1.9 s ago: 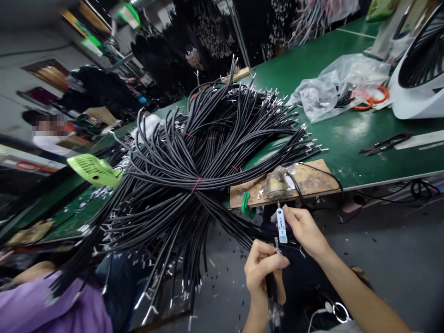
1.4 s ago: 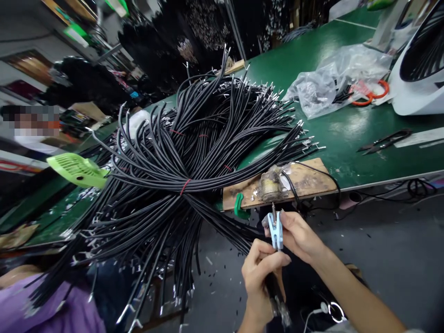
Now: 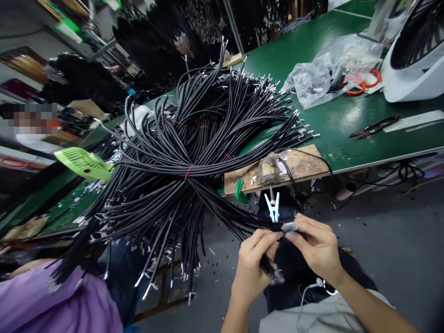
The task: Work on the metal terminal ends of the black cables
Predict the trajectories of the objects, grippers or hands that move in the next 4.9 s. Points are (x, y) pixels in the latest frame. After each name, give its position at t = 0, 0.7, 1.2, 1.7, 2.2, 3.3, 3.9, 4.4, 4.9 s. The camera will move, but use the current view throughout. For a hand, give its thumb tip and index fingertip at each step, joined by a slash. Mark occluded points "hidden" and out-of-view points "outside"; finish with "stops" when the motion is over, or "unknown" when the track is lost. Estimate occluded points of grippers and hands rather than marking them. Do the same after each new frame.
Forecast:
left hand: (274, 245)/(284, 240) (276, 236)/(279, 238) (274, 237)/(277, 255) (278, 237)/(273, 250) (282, 239)/(278, 246) (281, 240)/(280, 240) (273, 241)/(278, 238) (272, 237)/(278, 242) (280, 241)/(282, 249)
right hand: (287, 234)/(285, 236) (285, 229)/(282, 242) (284, 227)/(282, 231) (283, 229)/(283, 234) (282, 223)/(284, 224) (294, 224)/(293, 221) (284, 229)/(283, 241) (280, 226)/(281, 236) (287, 212)/(289, 212)

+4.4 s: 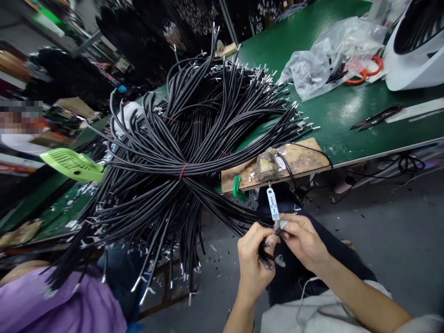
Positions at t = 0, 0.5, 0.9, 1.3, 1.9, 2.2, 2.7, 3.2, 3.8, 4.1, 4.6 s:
left hand: (272, 235)/(278, 239) (280, 238)/(283, 246) (278, 239)/(281, 245) (280, 246)/(283, 252) (265, 231)/(270, 242) (268, 232)/(272, 241) (277, 250)/(277, 252) (274, 234)/(270, 239) (277, 234)/(277, 240) (279, 239)/(277, 245) (280, 243)/(278, 248)
right hand: (280, 223)/(281, 234) (287, 208)/(289, 208) (284, 237)/(288, 238) (280, 229)/(293, 240) (277, 229)/(275, 234) (287, 223)/(281, 225) (282, 237)/(285, 255) (268, 191)/(265, 206) (291, 194)/(282, 205) (295, 222)/(291, 224) (285, 234)/(282, 238)

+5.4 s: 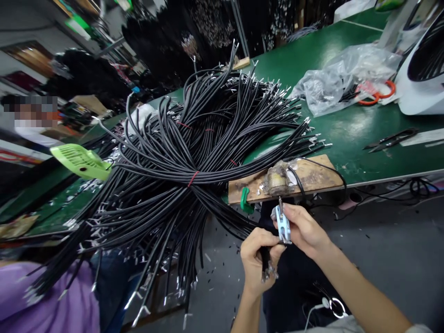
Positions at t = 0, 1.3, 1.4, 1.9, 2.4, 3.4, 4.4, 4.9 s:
left hand: (283, 244)/(280, 247) (275, 265)/(276, 262) (276, 266)/(278, 263) (284, 260)/(289, 267) (282, 250)/(283, 251) (279, 250)/(282, 266) (286, 261)/(283, 263) (284, 249)/(283, 256)
right hand: (281, 206)/(277, 219) (281, 262)/(280, 260) (280, 261)/(280, 260) (281, 238)/(296, 255) (288, 238)/(290, 252) (287, 245)/(287, 245) (289, 212)/(284, 227) (291, 204)/(278, 221)

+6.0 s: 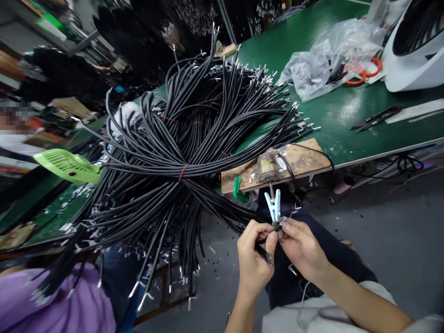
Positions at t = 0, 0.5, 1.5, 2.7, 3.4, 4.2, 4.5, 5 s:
left hand: (274, 233)/(275, 235) (272, 234)/(275, 255) (275, 235)/(280, 241) (267, 231)/(272, 238) (281, 243)/(280, 246) (278, 235)/(279, 237) (279, 249)/(275, 234) (276, 246)/(277, 243)
right hand: (281, 224)/(280, 232) (282, 229)/(279, 220) (279, 234)/(278, 232) (281, 224)/(278, 229) (281, 198)/(280, 215) (297, 211)/(289, 228) (300, 214)/(312, 230) (278, 240)/(279, 239)

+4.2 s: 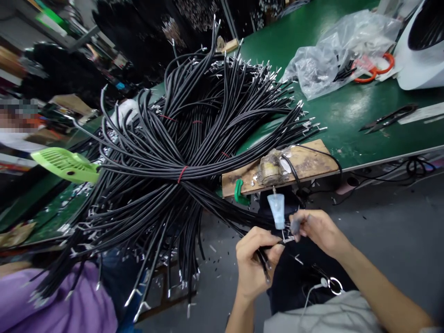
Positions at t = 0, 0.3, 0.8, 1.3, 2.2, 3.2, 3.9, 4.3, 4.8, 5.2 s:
left hand: (282, 243)/(283, 246) (284, 259)/(278, 242) (279, 254)/(281, 252) (278, 249)/(281, 250) (280, 243)/(283, 264) (277, 240)/(276, 246) (283, 241)/(287, 245) (283, 242)/(285, 246) (279, 242)/(284, 261) (284, 245)/(287, 263)
right hand: (302, 219)/(293, 235) (304, 220)/(317, 237) (282, 249)/(283, 248) (280, 240)/(288, 248) (280, 237)/(284, 243) (279, 196)/(268, 207) (302, 223)/(300, 223) (289, 233)/(288, 245) (289, 232)/(286, 234) (290, 230)/(287, 227)

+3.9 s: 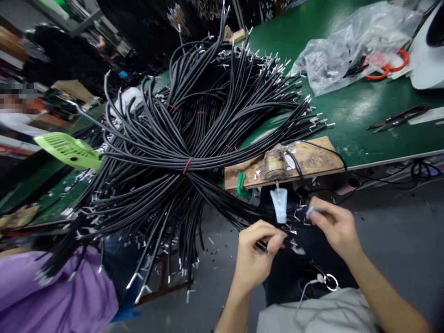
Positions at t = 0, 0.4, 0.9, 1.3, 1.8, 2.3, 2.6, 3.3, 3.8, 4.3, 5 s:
left hand: (283, 235)/(287, 240) (283, 237)/(285, 241) (280, 236)/(284, 255) (285, 239)/(287, 256) (285, 240)/(280, 258) (275, 235)/(274, 250) (274, 235)/(276, 247) (283, 246)/(279, 251) (275, 234)/(273, 241) (280, 237)/(278, 245) (264, 212)/(254, 205)
right hand: (303, 219)/(302, 219) (290, 228)/(289, 239) (291, 227)/(287, 229) (292, 225)/(289, 222) (285, 229)/(288, 236) (288, 236)/(288, 238) (286, 230)/(285, 235) (281, 235)/(290, 254) (277, 191)/(278, 209) (298, 186)/(292, 206) (302, 213)/(301, 199)

